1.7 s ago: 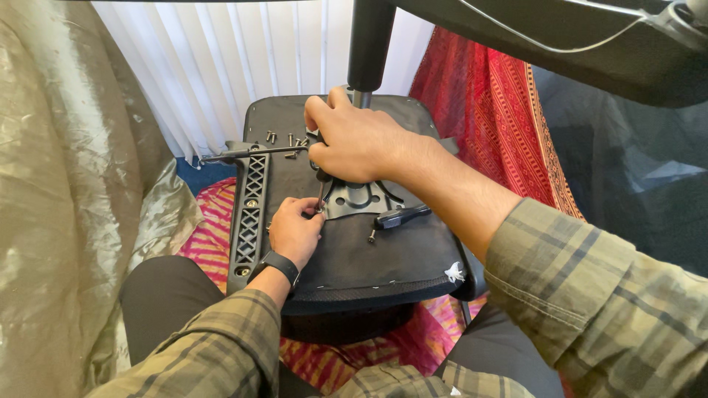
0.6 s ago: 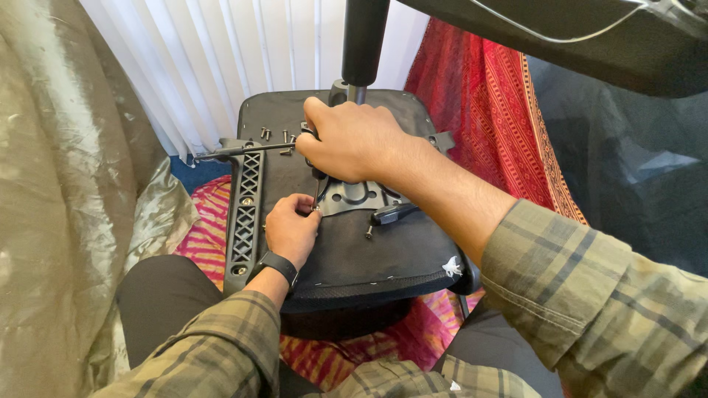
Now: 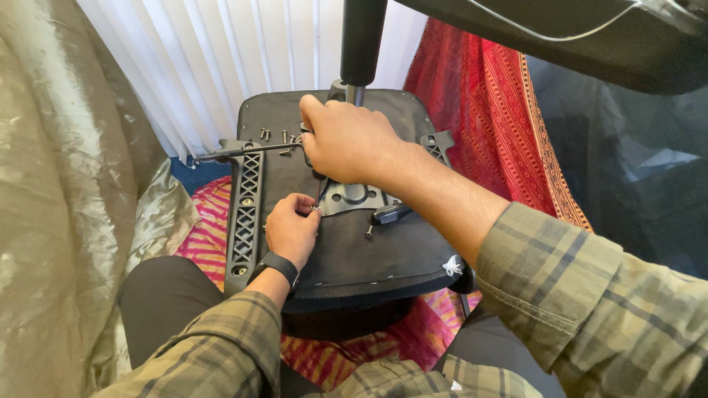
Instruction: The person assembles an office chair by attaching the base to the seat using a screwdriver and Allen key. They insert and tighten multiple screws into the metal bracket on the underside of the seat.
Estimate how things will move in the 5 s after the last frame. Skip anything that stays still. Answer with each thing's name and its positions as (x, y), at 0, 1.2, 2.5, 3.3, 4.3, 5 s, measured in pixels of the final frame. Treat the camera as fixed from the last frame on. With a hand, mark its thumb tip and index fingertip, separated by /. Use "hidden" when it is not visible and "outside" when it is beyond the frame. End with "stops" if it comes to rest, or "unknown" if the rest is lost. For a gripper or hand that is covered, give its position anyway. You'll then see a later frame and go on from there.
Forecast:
right hand: (304, 138)/(317, 125) (313, 140)/(317, 120) (303, 143)/(320, 133) (312, 138)/(318, 121) (295, 150)/(321, 141) (301, 148)/(302, 127)

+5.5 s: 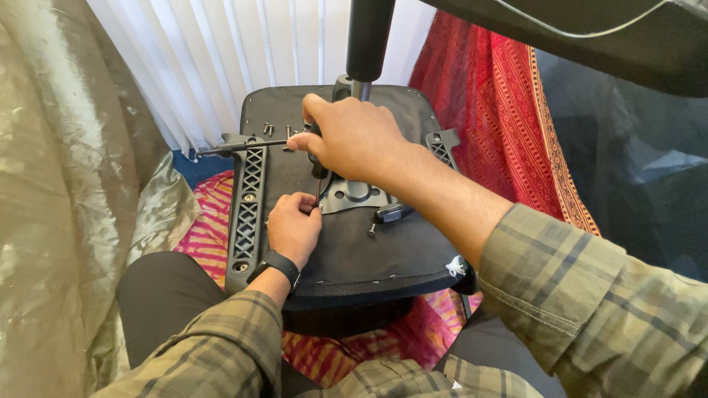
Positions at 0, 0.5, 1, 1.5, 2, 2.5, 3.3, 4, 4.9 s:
right hand: (301, 141)/(321, 121) (315, 136)/(329, 123) (313, 137)/(325, 118) (306, 140)/(328, 131) (307, 142)/(329, 130) (311, 136)/(325, 118) (313, 144)/(325, 129) (306, 145)/(332, 139) (310, 147)/(338, 140)

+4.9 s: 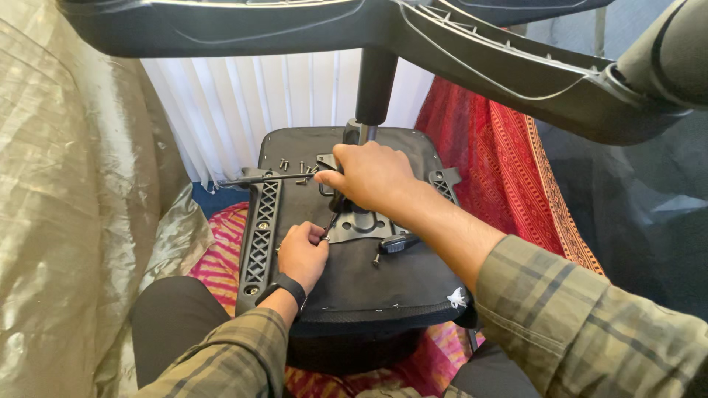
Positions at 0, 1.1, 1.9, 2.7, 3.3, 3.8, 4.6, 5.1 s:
black-handled flat screwdriver: (337, 201) (436, 232) (359, 211) (346, 206) (330, 209) (344, 208) (498, 226) (458, 229)
left hand: (324, 242)/(322, 236) (326, 240)/(326, 239) (325, 243)/(324, 235) (326, 243)/(326, 236) (323, 243)/(323, 235) (325, 244)/(323, 232) (322, 266)/(314, 246) (363, 271)/(346, 259)
right hand: (321, 179)/(347, 172) (449, 237)/(446, 226) (375, 212)/(363, 203) (359, 203)/(348, 180) (316, 183)/(321, 163) (345, 185)/(363, 178) (472, 245)/(481, 248) (448, 256)/(464, 247)

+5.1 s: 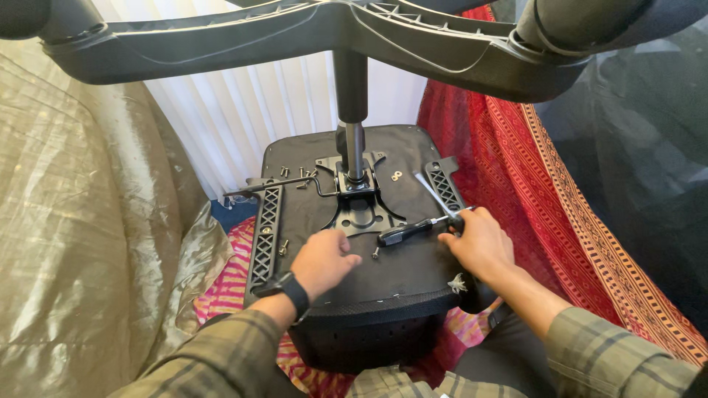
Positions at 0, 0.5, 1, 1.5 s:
black-handled flat screwdriver: (448, 212) (418, 219) (424, 217) (421, 224)
dark metal screw: (376, 253) (362, 252) (347, 251) (333, 250)
left hand: (358, 261)/(342, 252) (323, 248)/(316, 238) (291, 254)/(293, 244) (330, 241)/(333, 240)
right hand: (440, 239)/(456, 230) (409, 233)/(419, 216) (417, 231)/(427, 217) (428, 241)/(428, 221)

